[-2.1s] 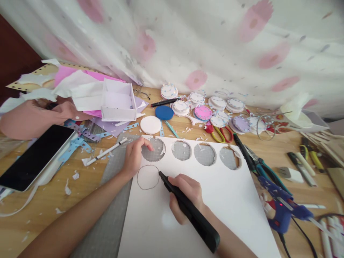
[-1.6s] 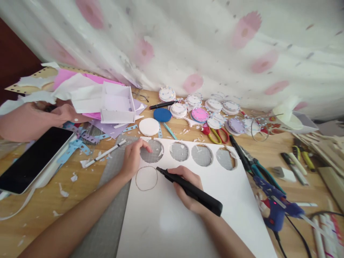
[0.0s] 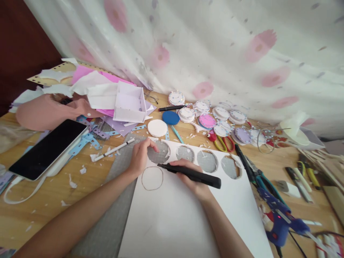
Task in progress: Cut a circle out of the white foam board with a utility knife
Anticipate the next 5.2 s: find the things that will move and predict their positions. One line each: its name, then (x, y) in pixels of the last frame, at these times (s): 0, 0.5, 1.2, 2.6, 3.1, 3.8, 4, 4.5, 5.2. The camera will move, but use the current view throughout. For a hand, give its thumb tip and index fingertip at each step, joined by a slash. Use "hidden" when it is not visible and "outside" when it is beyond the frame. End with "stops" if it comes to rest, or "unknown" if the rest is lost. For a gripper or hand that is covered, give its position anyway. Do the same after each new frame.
black utility knife: (190, 174) (190, 174) (190, 182) (211, 165) (215, 166) (215, 168) (218, 169) (223, 168) (205, 165)
white foam board with circular holes: (193, 202) (193, 199) (194, 198) (208, 202) (211, 206) (213, 203) (210, 202) (209, 202) (204, 200)
left hand: (148, 140)/(155, 151) (149, 139)/(156, 152) (151, 140)/(157, 152) (164, 185)/(158, 166) (169, 185)/(162, 163) (149, 163)/(145, 160) (152, 166)/(153, 162) (151, 166)/(153, 160) (154, 167)/(151, 159)
right hand: (177, 172)/(171, 165) (177, 172)/(170, 166) (176, 178)/(167, 171) (203, 162)/(199, 157) (208, 164)/(203, 157) (209, 166)/(203, 160) (215, 169)/(206, 161) (222, 167)/(213, 158) (195, 159)/(192, 156)

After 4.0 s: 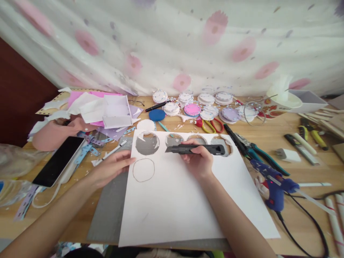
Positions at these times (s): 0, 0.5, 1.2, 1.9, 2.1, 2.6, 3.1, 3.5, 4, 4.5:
black utility knife: (195, 149) (198, 147) (185, 149) (165, 158) (165, 159) (161, 165) (164, 166) (189, 152) stops
white foam board with circular holes: (192, 180) (191, 180) (190, 180) (186, 181) (186, 182) (186, 184) (187, 184) (190, 177) (192, 178) (193, 178)
left hand: (138, 159)/(141, 156) (137, 159)/(141, 155) (142, 160)/(141, 155) (141, 165)/(140, 148) (140, 165)/(139, 148) (140, 164)/(141, 148) (140, 164)/(140, 148) (140, 163)/(141, 151) (147, 154)/(143, 152) (148, 152)/(144, 150)
right hand: (192, 150)/(183, 145) (197, 147)/(188, 141) (175, 146)/(174, 144) (154, 151)/(153, 151) (154, 152)/(153, 152) (149, 156)/(149, 154) (151, 159)/(150, 158) (182, 145)/(176, 149) (186, 145)/(181, 150) (188, 144)/(182, 150)

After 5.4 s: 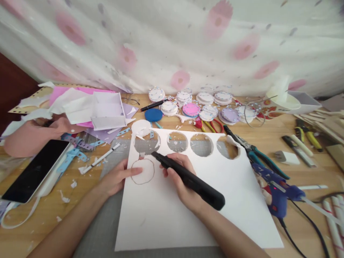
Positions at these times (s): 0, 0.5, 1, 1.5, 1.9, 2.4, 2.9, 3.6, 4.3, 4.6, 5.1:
black utility knife: (187, 178) (185, 195) (179, 199) (178, 209) (184, 210) (197, 190) (191, 190) (188, 189) (197, 180) (189, 180) (183, 178)
white foam board with circular holes: (193, 183) (183, 177) (184, 181) (183, 181) (184, 181) (182, 181) (184, 181) (184, 182) (186, 183) (187, 184) (181, 185)
left hand: (145, 169)/(145, 161) (141, 171)/(144, 164) (143, 169)/(142, 166) (143, 169)/(142, 167) (143, 169)/(142, 167) (142, 171)/(141, 168) (140, 174)/(140, 168) (140, 174)/(139, 169) (140, 171)/(139, 169) (138, 164)/(141, 169) (137, 164)/(143, 163)
right hand: (169, 169)/(170, 160) (165, 180)/(170, 174) (164, 184)/(165, 179) (159, 192)/(160, 195) (156, 188)/(162, 193) (169, 175)/(175, 176) (165, 177)/(169, 174) (162, 177)/(165, 176) (170, 176)/(174, 176) (168, 176)/(170, 168) (154, 181)/(159, 178)

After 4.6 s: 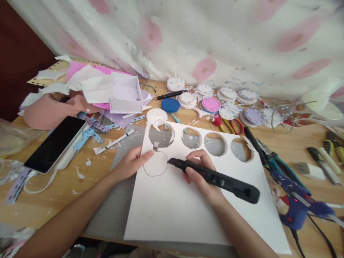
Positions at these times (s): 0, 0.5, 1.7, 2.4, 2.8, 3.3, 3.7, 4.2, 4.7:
black utility knife: (212, 177) (206, 174) (201, 179) (200, 157) (206, 159) (204, 162) (209, 170) (205, 172) (194, 174)
white foam board with circular holes: (203, 180) (198, 180) (193, 176) (199, 190) (200, 187) stops
left hand: (154, 152)/(155, 157) (153, 152)/(157, 152) (153, 151)/(156, 154) (153, 150)/(155, 151) stops
right hand: (188, 169)/(190, 162) (172, 172)/(177, 169) (164, 177)/(175, 174) (192, 155)/(181, 158) (205, 159)/(196, 151) (201, 159)/(195, 151) (197, 161)/(202, 158) (191, 161)/(195, 159) (179, 165)/(184, 161)

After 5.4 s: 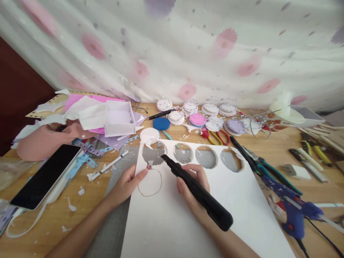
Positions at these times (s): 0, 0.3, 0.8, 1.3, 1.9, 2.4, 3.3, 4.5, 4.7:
black utility knife: (196, 190) (193, 191) (202, 193) (201, 193) (201, 192) (198, 188) (198, 178) (202, 186) (202, 188)
right hand: (179, 177)/(183, 170) (178, 182)/(178, 170) (185, 186)/(180, 177) (183, 189)/(177, 182) (181, 187)/(178, 182) (177, 178)/(176, 182) (192, 169)/(183, 166) (181, 186)/(179, 182) (179, 189)/(184, 184)

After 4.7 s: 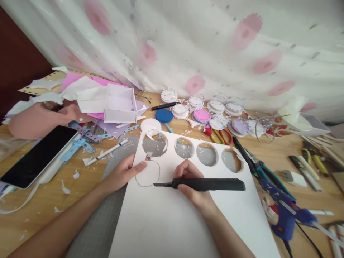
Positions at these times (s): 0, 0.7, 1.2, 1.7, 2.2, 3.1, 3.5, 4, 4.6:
black utility knife: (201, 184) (201, 185) (201, 185) (200, 185) (199, 188) (196, 191) (195, 190) (207, 188) (192, 199)
white foam board with circular holes: (191, 199) (191, 199) (191, 199) (191, 199) (192, 199) (191, 196) (192, 193) (192, 193) (189, 192)
right hand: (178, 183)/(182, 179) (178, 187)/(185, 178) (178, 188)/(185, 177) (177, 187)/(185, 177) (172, 190)/(184, 180) (166, 192)/(179, 183) (166, 190)/(178, 181) (179, 181)/(186, 178) (161, 192)/(171, 184)

